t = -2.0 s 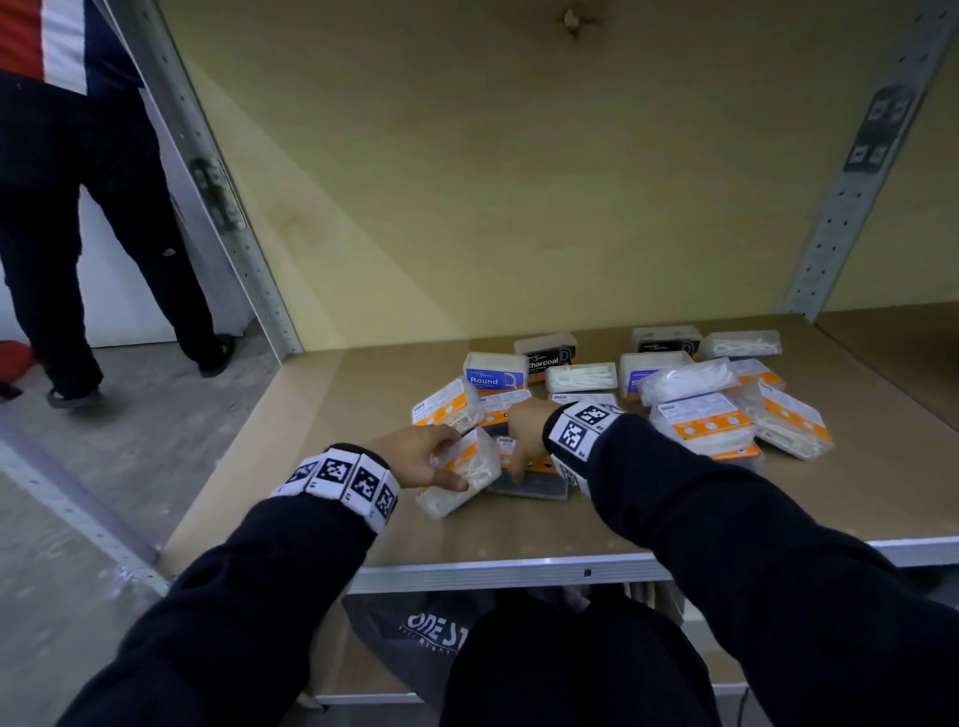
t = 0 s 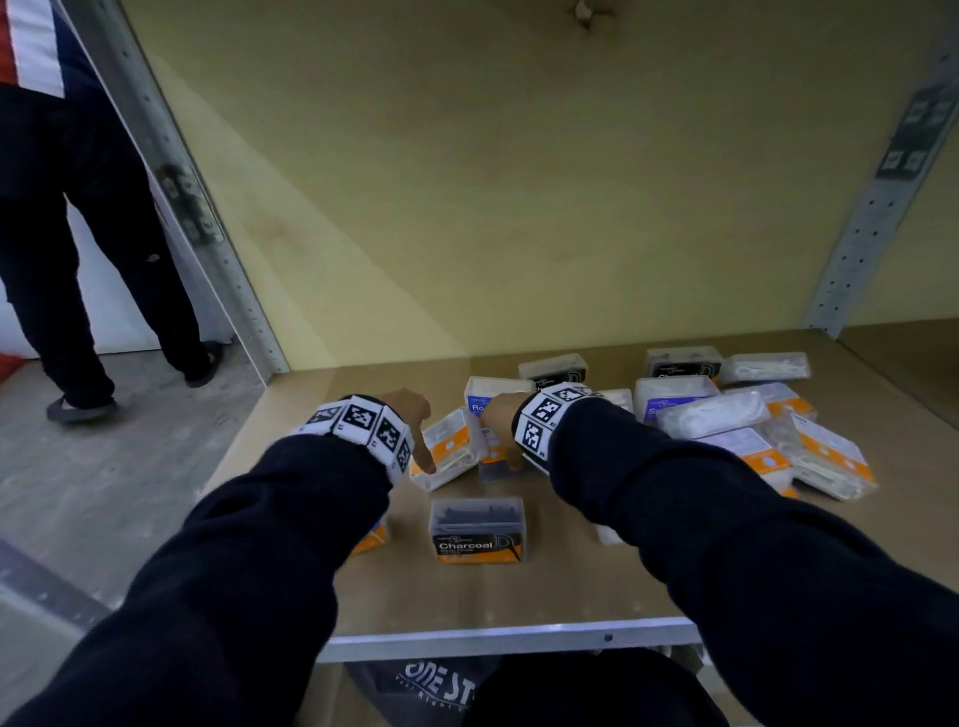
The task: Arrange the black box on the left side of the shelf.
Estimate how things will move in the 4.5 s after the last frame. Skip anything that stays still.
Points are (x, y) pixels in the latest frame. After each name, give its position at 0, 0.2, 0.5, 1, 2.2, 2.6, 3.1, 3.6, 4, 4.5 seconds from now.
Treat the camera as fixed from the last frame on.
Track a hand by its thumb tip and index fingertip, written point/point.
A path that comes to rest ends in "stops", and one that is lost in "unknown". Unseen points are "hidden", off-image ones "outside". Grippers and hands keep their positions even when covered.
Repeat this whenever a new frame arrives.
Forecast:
white Round floss pick box: (447, 448) (442, 453) (435, 461) (424, 475) (331, 493) stops
white Round floss pick box: (489, 394) (489, 394) (489, 394) (489, 394) (489, 394) (489, 394) (505, 401) (499, 409) (367, 427) (329, 467)
black Charcoal floss pick box: (499, 456) (502, 453) (505, 448) (512, 441) (489, 486) stops
black Charcoal floss pick box: (553, 372) (553, 372) (553, 372) (553, 372) (553, 372) (552, 380) (543, 391) (545, 379) (483, 397) (473, 450)

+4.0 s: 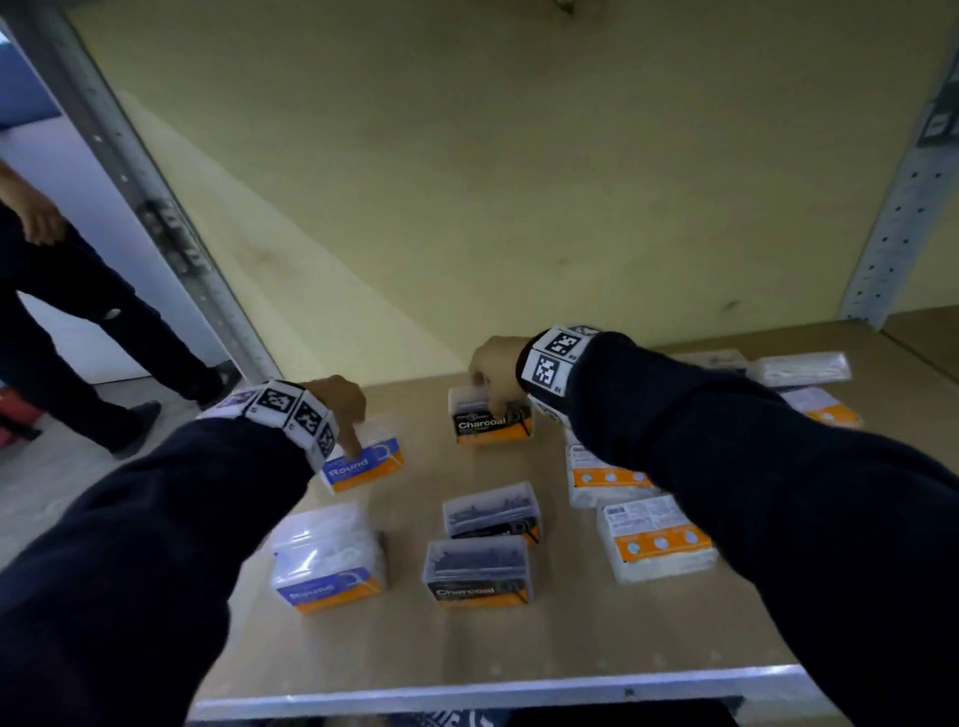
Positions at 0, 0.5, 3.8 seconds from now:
white Round floss pick box: (363, 459) (318, 511) (342, 511)
black Charcoal floss pick box: (490, 415) (478, 477) hidden
white Smooth floss pick box: (656, 538) (656, 538) (697, 524)
left hand: (358, 454)/(357, 426) (311, 495)/(331, 463) (619, 470)/(599, 462)
right hand: (490, 411)/(485, 385) (493, 473)/(471, 446) (711, 531)/(712, 498)

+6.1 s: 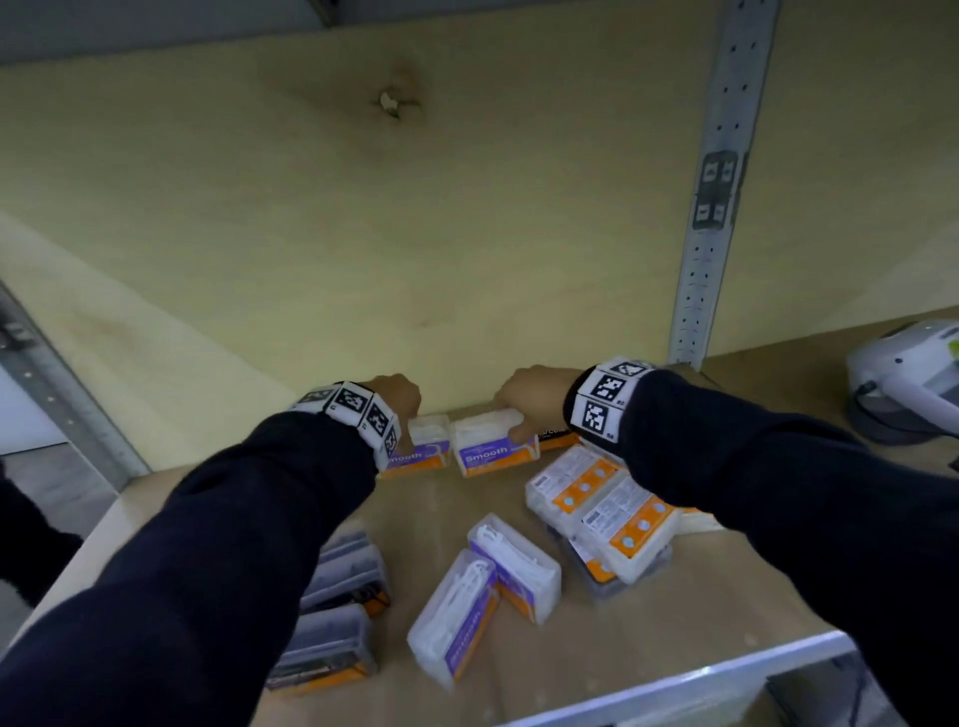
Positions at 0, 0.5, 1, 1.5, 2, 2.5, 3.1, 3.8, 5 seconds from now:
white Round floss pick box: (630, 410) (630, 410) (630, 410) (630, 410) hidden hidden hidden hidden (599, 423)
black Charcoal floss pick box: (557, 439) (557, 439) (557, 439) (570, 412) (561, 415) (554, 411) (333, 461) (317, 516) hidden
white Smooth floss pick box: (494, 442) (471, 517) stops
white Smooth floss pick box: (571, 486) (571, 486) (571, 486) (577, 485) (582, 454) (575, 453) (449, 445) (475, 465) hidden
right hand: (505, 435)/(502, 409) (504, 509)/(524, 494) (594, 466)/(560, 444) (590, 505)/(553, 469) (566, 438)/(563, 441) (577, 462)/(558, 442) (457, 447)/(447, 422) (485, 463)/(482, 444) (616, 429)/(615, 427)

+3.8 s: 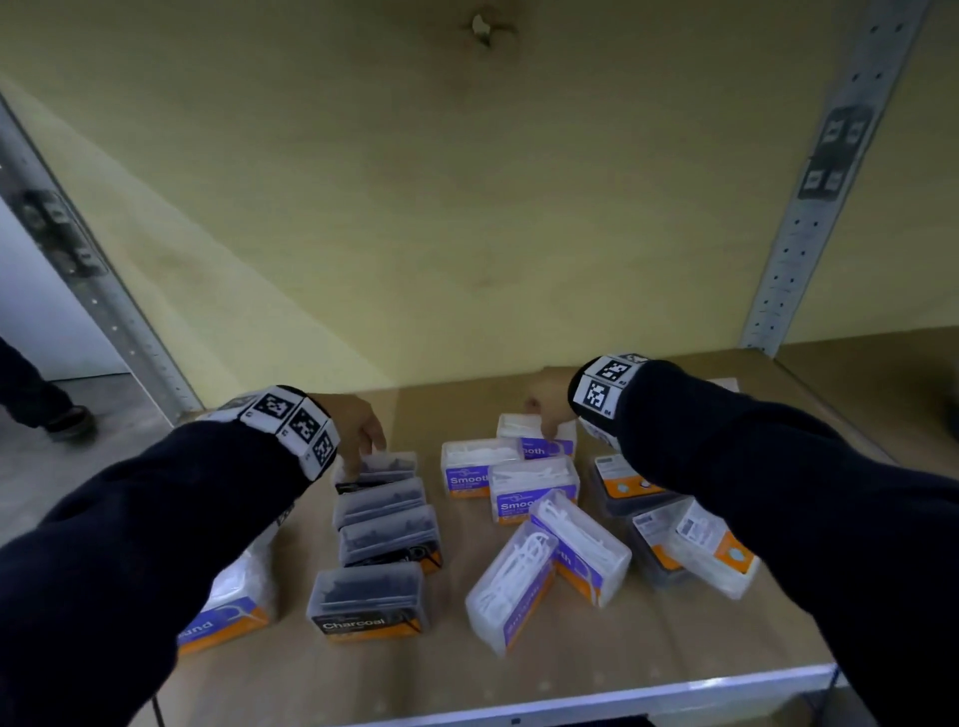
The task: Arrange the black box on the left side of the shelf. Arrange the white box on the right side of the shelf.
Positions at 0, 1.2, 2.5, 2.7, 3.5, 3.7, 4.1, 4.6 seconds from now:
white Round floss pick box: hidden (651, 403) (714, 389) (703, 357) (515, 350) (508, 358) (499, 376) (402, 403)
black Charcoal floss pick box: (629, 483) (636, 483) (633, 435) (632, 428) (377, 395) (387, 416) (398, 436) (385, 434)
left hand: (360, 471)/(383, 442) (636, 493)/(628, 465) unknown
right hand: (543, 433)/(538, 413) (669, 411)/(666, 409) (711, 391)/(716, 371) (701, 359)/(706, 337) (524, 351)/(523, 320) (515, 359)/(514, 329) (502, 377)/(503, 346) (406, 407)/(409, 375)

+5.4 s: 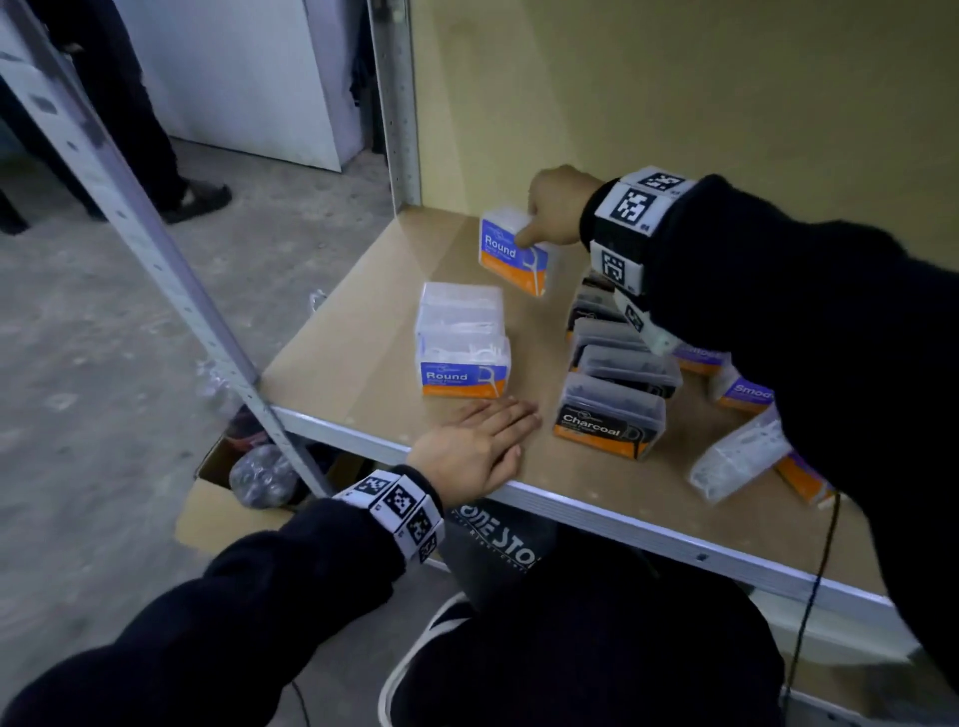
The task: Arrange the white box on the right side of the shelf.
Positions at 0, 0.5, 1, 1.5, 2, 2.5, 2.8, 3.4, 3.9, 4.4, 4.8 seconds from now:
white Round floss pick box: (515, 252) (522, 283) (529, 311) stops
black Charcoal floss pick box: (913, 482) (913, 482) (913, 482) (913, 482) (913, 482) (939, 491) (955, 496) outside outside (935, 464) (884, 410)
left hand: (520, 444)/(526, 429) (519, 446)/(526, 427) (521, 459)/(526, 444) (610, 474)/(618, 445) (842, 520)/(847, 504) outside outside outside/(954, 479) outside outside outside

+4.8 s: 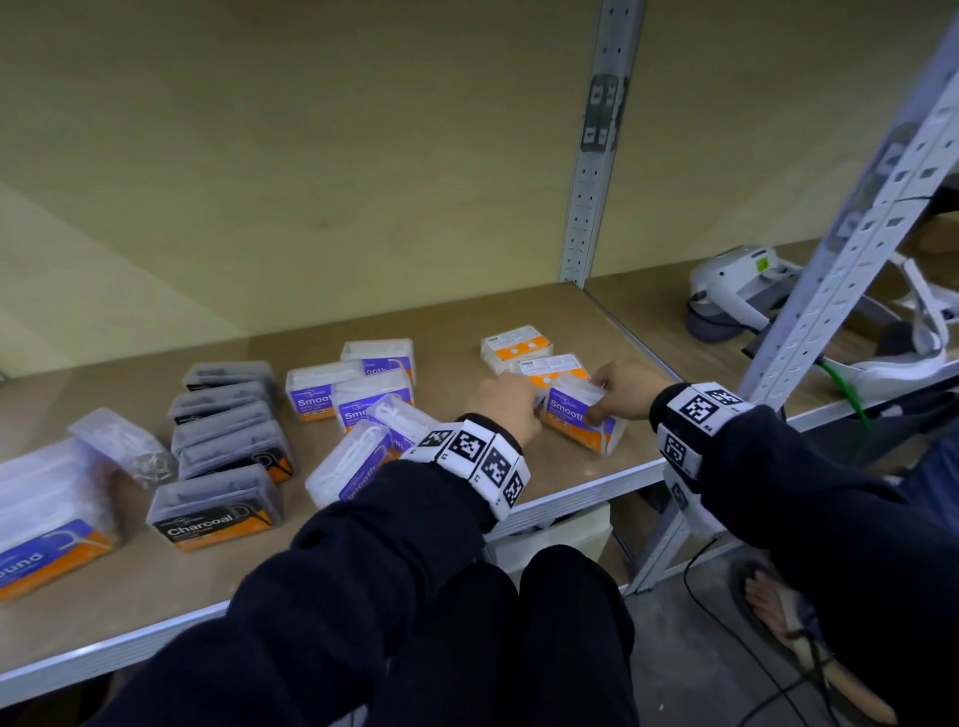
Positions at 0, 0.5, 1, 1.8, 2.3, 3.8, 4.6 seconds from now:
white Round floss pick box: (550, 370) (550, 370) (550, 370) (550, 370) hidden (548, 373) (589, 363)
black Charcoal floss pick box: (407, 391) (327, 367) (309, 440) (302, 454) (298, 462) hidden hidden
white Smooth floss pick box: (583, 414) (510, 396) (479, 395) (472, 396) (486, 407) (464, 428) (464, 428)
left hand: (529, 407)/(523, 405) (347, 345)/(314, 334) (317, 407)/(288, 406) (349, 404)/(342, 411) (476, 516)/(493, 477) (530, 420)/(536, 415) (502, 352)/(491, 336)
right hand: (587, 421)/(591, 403) (514, 401)/(521, 386) (478, 397)/(491, 379) (472, 397)/(481, 378) (485, 409)/(497, 391) (563, 388)/(548, 341) (597, 343)/(592, 352)

